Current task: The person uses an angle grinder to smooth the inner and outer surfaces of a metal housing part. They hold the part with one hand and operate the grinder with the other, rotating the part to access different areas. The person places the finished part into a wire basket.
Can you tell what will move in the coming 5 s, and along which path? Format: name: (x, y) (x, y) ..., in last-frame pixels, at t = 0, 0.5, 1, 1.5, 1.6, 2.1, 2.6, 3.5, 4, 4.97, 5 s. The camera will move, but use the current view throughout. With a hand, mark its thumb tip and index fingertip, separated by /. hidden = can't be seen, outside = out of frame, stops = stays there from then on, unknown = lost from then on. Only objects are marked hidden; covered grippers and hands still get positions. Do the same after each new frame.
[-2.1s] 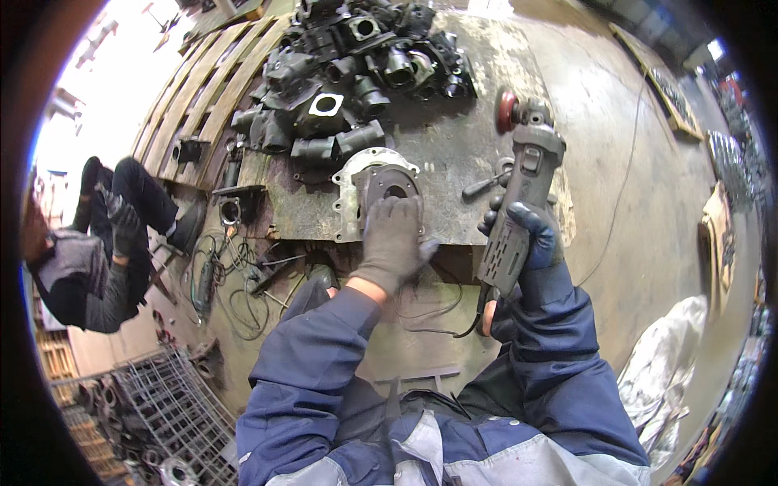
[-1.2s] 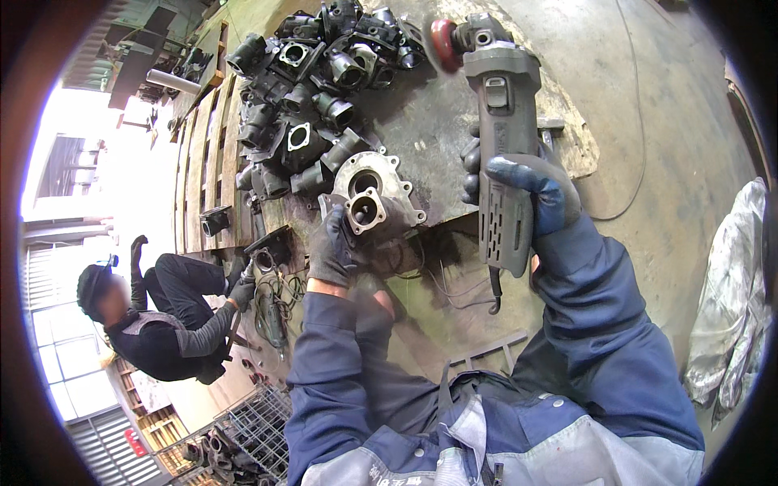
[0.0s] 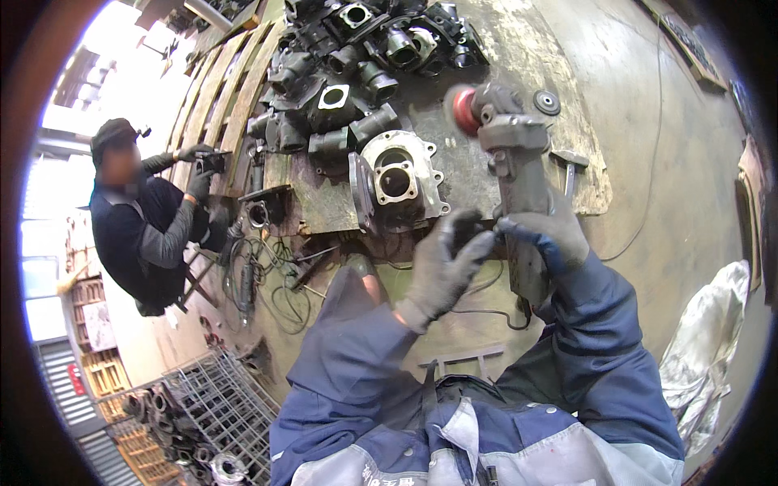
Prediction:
gray angle grinder with red disc: (521, 188) (487, 219) (468, 211) (461, 209) (458, 207) (446, 200) (450, 212) (463, 227) (489, 239) (472, 205) (471, 204)
left hand: (477, 235)/(474, 214) (496, 223)/(497, 224) (464, 202)/(479, 202) (457, 196)/(472, 202) (449, 191)/(466, 196) (434, 187)/(455, 189) (443, 204)/(457, 200) (464, 220)/(471, 215) (494, 230)/(503, 229) (466, 190)/(485, 196) (465, 191)/(485, 196)
right hand: (505, 219)/(506, 183) (488, 258)/(481, 210) (465, 246)/(470, 188) (458, 240)/(462, 189) (454, 236)/(458, 186) (444, 230)/(443, 180) (455, 244)/(450, 190) (468, 265)/(461, 211) (493, 275)/(493, 226) (478, 236)/(475, 201) (478, 237)/(474, 201)

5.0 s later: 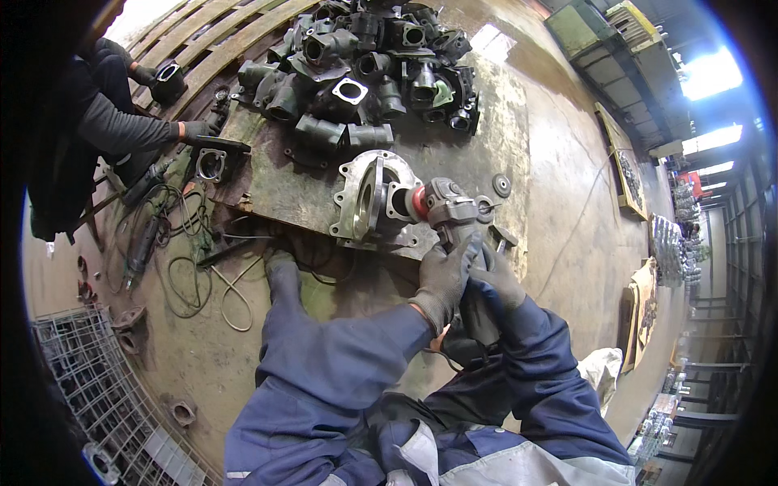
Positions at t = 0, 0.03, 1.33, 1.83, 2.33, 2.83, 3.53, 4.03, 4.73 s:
gray angle grinder with red disc: (464, 248) (465, 248) (457, 235) (452, 229) (453, 231) (456, 254) (466, 281) (459, 279) (448, 240)
left hand: (476, 236)/(475, 245) (475, 237)/(475, 245) (463, 219)/(463, 225) (457, 210)/(461, 218) (458, 212)/(460, 220) (465, 245)/(460, 247) (481, 275)/(476, 271) (472, 271)/(463, 270) (460, 221)/(462, 227)
right hand: (461, 274)/(460, 245) (462, 275)/(460, 245) (454, 257)/(450, 222) (452, 250)/(450, 215) (452, 250)/(449, 218) (454, 283)/(452, 240) (464, 310)/(463, 274) (457, 309)/(455, 272) (449, 259)/(449, 224)

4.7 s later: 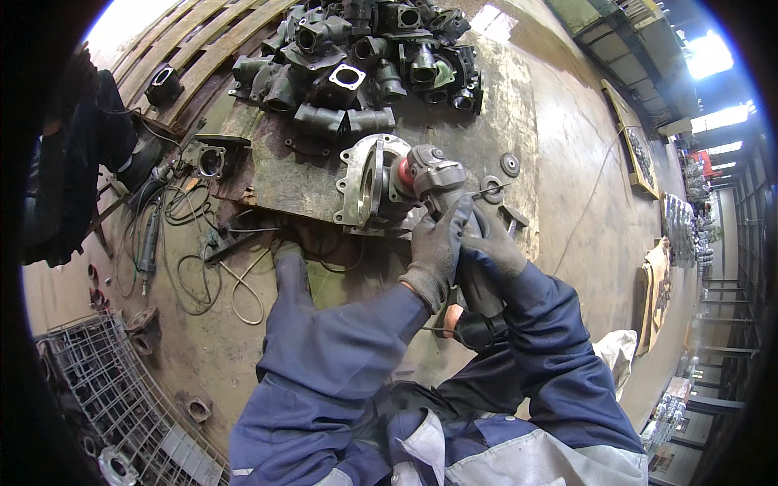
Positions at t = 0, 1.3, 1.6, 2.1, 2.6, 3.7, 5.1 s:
gray angle grinder with red disc: (455, 222) (472, 238) (463, 226) (460, 232) (468, 234) (452, 234) (455, 223)
left hand: (465, 202)/(469, 208) (482, 224)/(480, 229) (474, 211)/(472, 217) (473, 217)/(471, 222) (482, 220)/(480, 224) (461, 223)/(465, 230) (464, 202)/(464, 205)
right hand: (456, 242)/(455, 206) (468, 260)/(468, 231) (459, 249)/(459, 214) (461, 257)/(460, 220) (466, 262)/(470, 224) (452, 264)/(453, 221) (453, 247)/(457, 205)

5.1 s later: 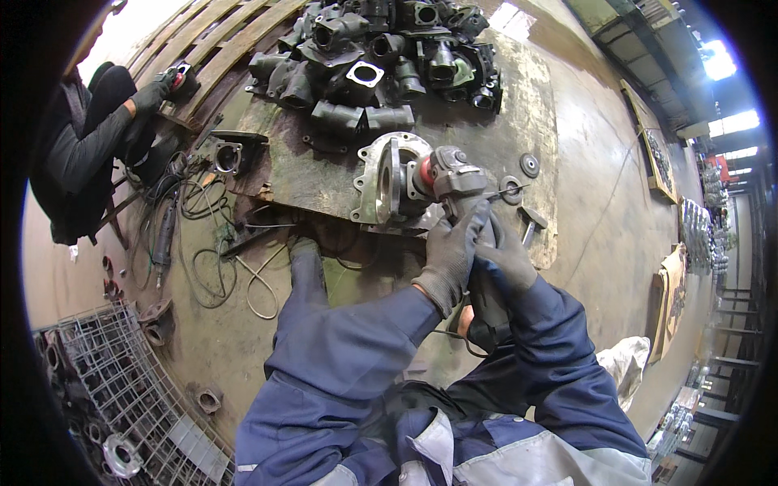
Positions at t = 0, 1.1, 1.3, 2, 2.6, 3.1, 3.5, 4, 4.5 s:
gray angle grinder with red disc: (473, 225) (556, 222) (572, 220) (565, 222) (571, 233) (548, 236) (471, 236) (445, 233) (444, 230)
dark flanged metal housing: (402, 188) (424, 191) (420, 189) (444, 188) (444, 183) (468, 187) stops
left hand: (482, 204)/(482, 207) (406, 199)/(388, 179) (392, 203)/(388, 190) (408, 172)/(401, 176) (404, 150)/(398, 160) (390, 143)/(385, 157) (471, 223)/(471, 234) (454, 209)/(458, 215) (456, 207)/(458, 213)
right hand: (470, 249)/(475, 206) (554, 228)/(540, 210) (572, 227)/(552, 209) (567, 227)/(548, 213) (570, 234)/(559, 217) (544, 239)/(539, 215) (465, 244)/(464, 216) (432, 240)/(434, 215) (431, 237)/(435, 214)

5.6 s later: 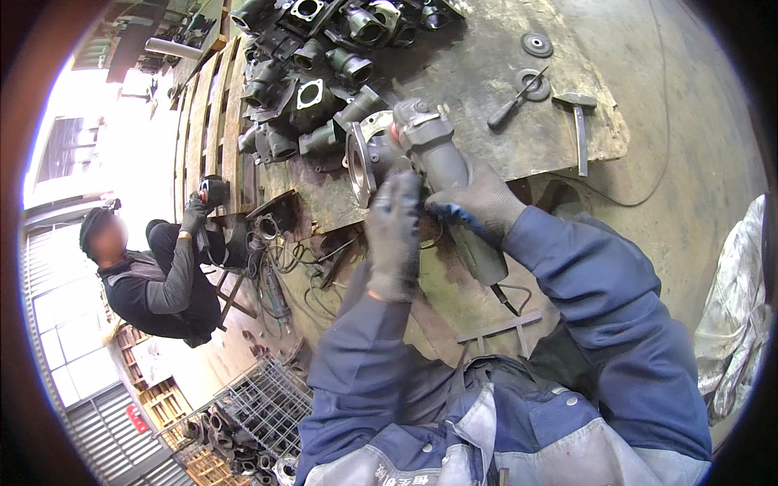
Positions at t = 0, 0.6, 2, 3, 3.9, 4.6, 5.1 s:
gray angle grinder with red disc: (450, 182) (507, 134) (487, 218) (462, 211) (459, 208) (479, 237) (483, 236)
dark flanged metal housing: (376, 163) (385, 166) (392, 177) stops
left hand: (416, 182)/(411, 173) (387, 175)/(374, 166) (489, 200)/(498, 206) (466, 194)/(471, 199) (461, 196)/(473, 202) (490, 224)/(485, 223) (496, 225)/(487, 224)
right hand: (429, 200)/(439, 164) (477, 141)/(485, 112) (481, 231)/(475, 197) (456, 227)/(451, 193) (457, 230)/(448, 198) (472, 266)/(465, 222) (479, 262)/(472, 230)

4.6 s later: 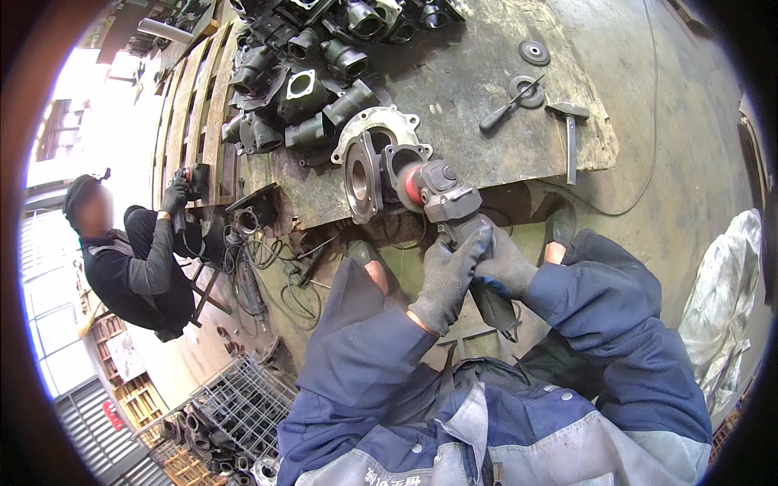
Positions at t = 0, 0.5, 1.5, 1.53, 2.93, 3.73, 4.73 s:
left hand: (483, 228)/(476, 227) (488, 229)/(478, 227) (498, 242)/(491, 237) (498, 241)/(490, 236) (488, 213)/(482, 220) (472, 229)/(467, 223) (486, 242)/(481, 238)
right hand: (463, 269)/(456, 225) (469, 266)/(462, 233) (472, 273)/(470, 240) (471, 273)/(469, 237) (464, 248)/(460, 215) (458, 264)/(449, 226) (469, 276)/(463, 243)

